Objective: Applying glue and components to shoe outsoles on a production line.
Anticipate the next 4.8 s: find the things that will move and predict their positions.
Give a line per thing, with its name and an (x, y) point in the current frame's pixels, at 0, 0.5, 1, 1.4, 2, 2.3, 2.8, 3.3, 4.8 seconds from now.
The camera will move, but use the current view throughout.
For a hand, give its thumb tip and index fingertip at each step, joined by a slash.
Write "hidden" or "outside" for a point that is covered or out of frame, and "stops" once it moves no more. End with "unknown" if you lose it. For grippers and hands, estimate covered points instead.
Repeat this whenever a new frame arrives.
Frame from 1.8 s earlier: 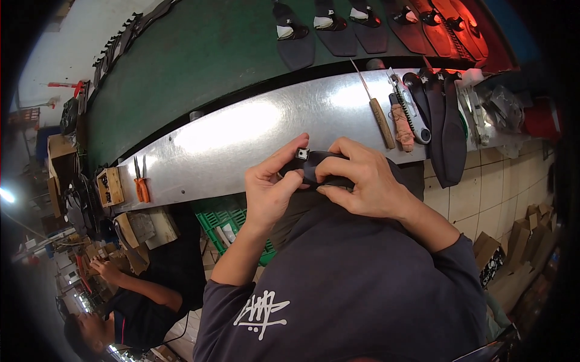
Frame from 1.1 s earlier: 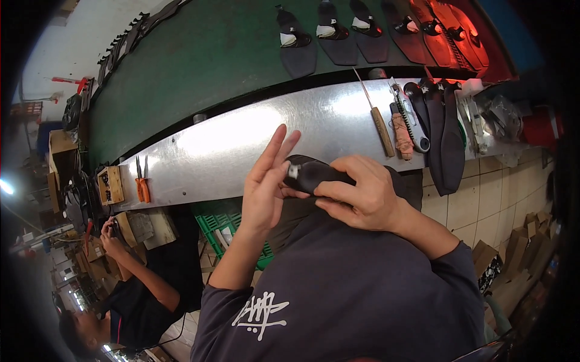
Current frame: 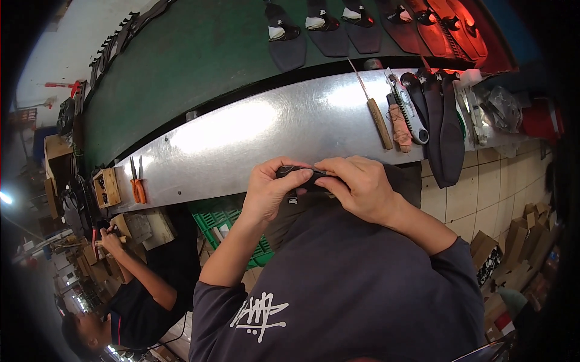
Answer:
black shoe outsole with heel: (319, 178) (323, 162) (283, 120) (314, 113) (325, 137) (327, 145) (315, 123) (263, 121) (165, 152)
black shoe outsole with heel: (285, 40) (285, 40) (285, 40) (285, 40) (285, 40) (285, 40) (285, 40) (285, 40) (269, 44)
awl with wooden handle: (373, 110) (373, 110) (347, 104) (313, 178) (309, 186) (324, 176) (297, 207) (308, 170) (356, 97)
left hand: (306, 172)/(307, 167) (280, 167)/(277, 166) (252, 159)/(264, 152) (273, 146)/(289, 150) (231, 161)/(278, 159) (215, 178)/(276, 162) (210, 156)/(259, 153) (231, 148)/(282, 142) (275, 35)/(261, 36)
right hand: (324, 181)/(323, 166) (319, 158)/(314, 143) (356, 120)/(346, 103) (318, 181)/(304, 153) (312, 190)/(300, 166) (323, 181)/(309, 174) (309, 207)/(304, 202) (314, 179)/(316, 178) (362, 117)/(359, 85)

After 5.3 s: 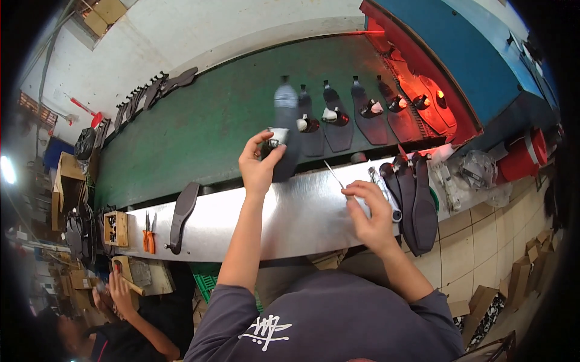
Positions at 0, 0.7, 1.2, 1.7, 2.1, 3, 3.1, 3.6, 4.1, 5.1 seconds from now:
black shoe outsole with heel: (285, 136) (307, 247) (303, 250) (305, 251) (308, 255) (313, 257) (314, 256) (315, 248) stops
left hand: (284, 150)/(277, 138) (276, 249)/(273, 229) (279, 253)/(277, 234) (281, 259)/(279, 235) (283, 262)/(284, 241) (282, 264)/(295, 246) (284, 260)/(295, 241) (287, 248)/(297, 226) (290, 247)/(298, 225) (278, 243)/(289, 223)
right hand: (347, 209)/(348, 188) (318, 267)/(314, 233) (318, 266)/(310, 238) (320, 263)/(308, 240) (316, 266)/(304, 242) (314, 268)/(304, 245) (314, 265)/(304, 241) (314, 255)/(309, 249) (316, 265)/(310, 257) (311, 262)/(305, 241)

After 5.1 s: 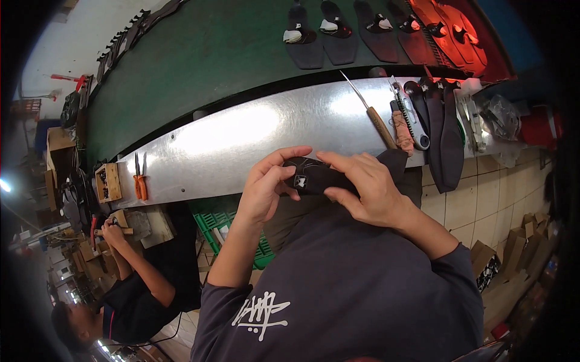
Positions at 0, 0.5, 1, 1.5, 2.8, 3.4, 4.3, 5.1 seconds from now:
black shoe outsole with heel: (333, 176) (328, 183) (330, 180) (282, 124) (327, 119) (337, 132) (260, 116) (238, 129)
awl with wooden handle: (373, 116) (373, 116) (373, 116) (373, 116) (332, 167) (323, 175) (313, 176) (305, 169)
left hand: (288, 168)/(300, 143) (306, 176)/(316, 167) (310, 172)/(313, 170) (236, 161)/(239, 152) (274, 135)/(292, 140) (231, 153)/(286, 159) (241, 142)/(281, 145) (218, 144)/(248, 141)
right hand: (331, 192)/(325, 163) (328, 189)/(334, 180) (326, 178)/(330, 171) (352, 109)/(357, 84) (335, 168)/(325, 145) (327, 184)/(319, 176) (319, 182)/(321, 179) (299, 190)/(292, 164)

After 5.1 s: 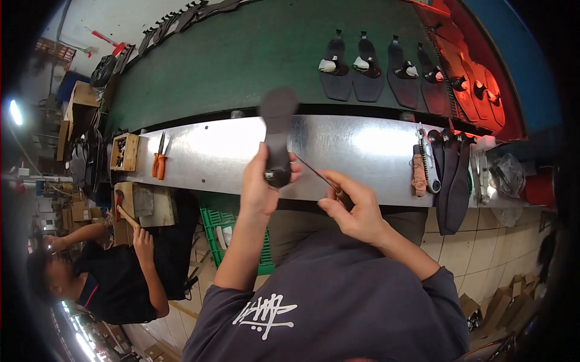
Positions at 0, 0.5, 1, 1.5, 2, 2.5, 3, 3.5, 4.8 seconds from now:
black shoe outsole with heel: (277, 138) (325, 151) (246, 134) (212, 139) (212, 139) (212, 139) (212, 139) hidden hidden
black shoe outsole with heel: (335, 71) (335, 71) (335, 71) (335, 71) (326, 69) (358, 139) (356, 178) (356, 191) (359, 202)
awl with wooden handle: (333, 186) (309, 199) (379, 133) (392, 138) (389, 135) (394, 144) (400, 156) stops
left hand: (256, 146)/(283, 151) (304, 159)/(314, 170) (230, 145)/(243, 142) (324, 75)/(304, 66) (329, 77)/(319, 69) (343, 129)/(342, 113) (317, 179)/(320, 157) (324, 191)/(325, 168) (323, 202)/(335, 179)
right hand: (323, 204)/(322, 180) (311, 197)/(308, 176) (379, 150)/(374, 132) (392, 156)/(395, 136) (387, 158)/(390, 135) (415, 166)/(408, 141) (364, 205)/(380, 179) (365, 210)/(366, 180) (369, 213)/(362, 185)

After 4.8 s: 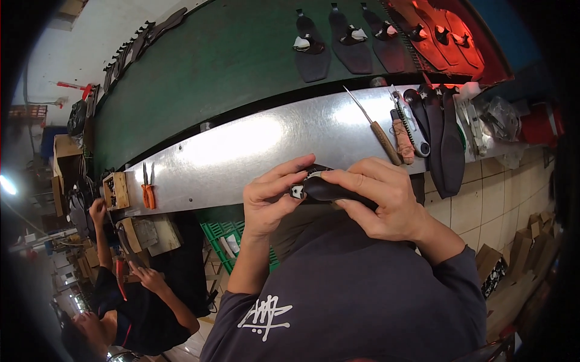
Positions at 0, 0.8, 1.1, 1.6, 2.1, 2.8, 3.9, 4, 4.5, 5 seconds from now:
black shoe outsole with heel: (337, 190) (340, 183) (341, 183) (343, 185) (340, 185) (332, 193) (330, 197) (332, 204) (284, 140) (313, 139)
awl with wooden handle: (377, 130) (377, 130) (377, 130) (377, 130) (377, 130) (377, 130) (377, 130) (377, 130) (366, 113) (320, 196)
left hand: (300, 198)/(305, 172) (305, 189)/(314, 159) (308, 189)/(314, 158) (310, 187)/(315, 158) (308, 182)/(315, 158) (302, 175)/(317, 166) (312, 190)/(319, 187) (312, 198)/(320, 193) (248, 174)/(254, 162) (282, 161)/(295, 160)
right hand: (349, 200)/(332, 174) (342, 190)/(332, 176) (342, 191)/(333, 184) (340, 197)/(333, 188) (337, 198)/(334, 191) (336, 194)/(338, 184) (335, 192)/(336, 185) (333, 199)/(334, 194) (368, 127)/(366, 107) (324, 199)/(313, 163)

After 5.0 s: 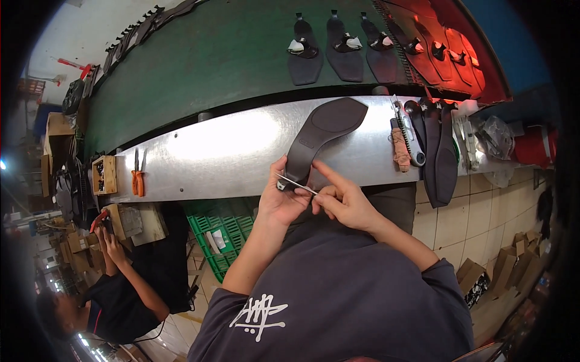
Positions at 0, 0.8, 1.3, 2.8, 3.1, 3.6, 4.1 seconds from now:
black shoe outsole with heel: (315, 138) (320, 145) (323, 149) (200, 130) (167, 146) stops
black shoe outsole with heel: (304, 53) (304, 53) (304, 53) (304, 53) (304, 53) (299, 39) (354, 102)
awl with wooden handle: (317, 195) (318, 192) (321, 184) (337, 168) (368, 122) (363, 109) hidden
left hand: (281, 157)/(295, 158) (257, 153)/(291, 163) (233, 161)/(283, 172) (182, 151)/(209, 145) (152, 160)/(143, 163) (304, 50)/(276, 44) (320, 107)/(310, 92)
right hand: (321, 198)/(313, 162) (321, 196)/(314, 168) (326, 191)/(322, 183) (339, 176)/(339, 175) (372, 143)/(370, 122) (366, 141)/(366, 111) (366, 131)/(367, 109)

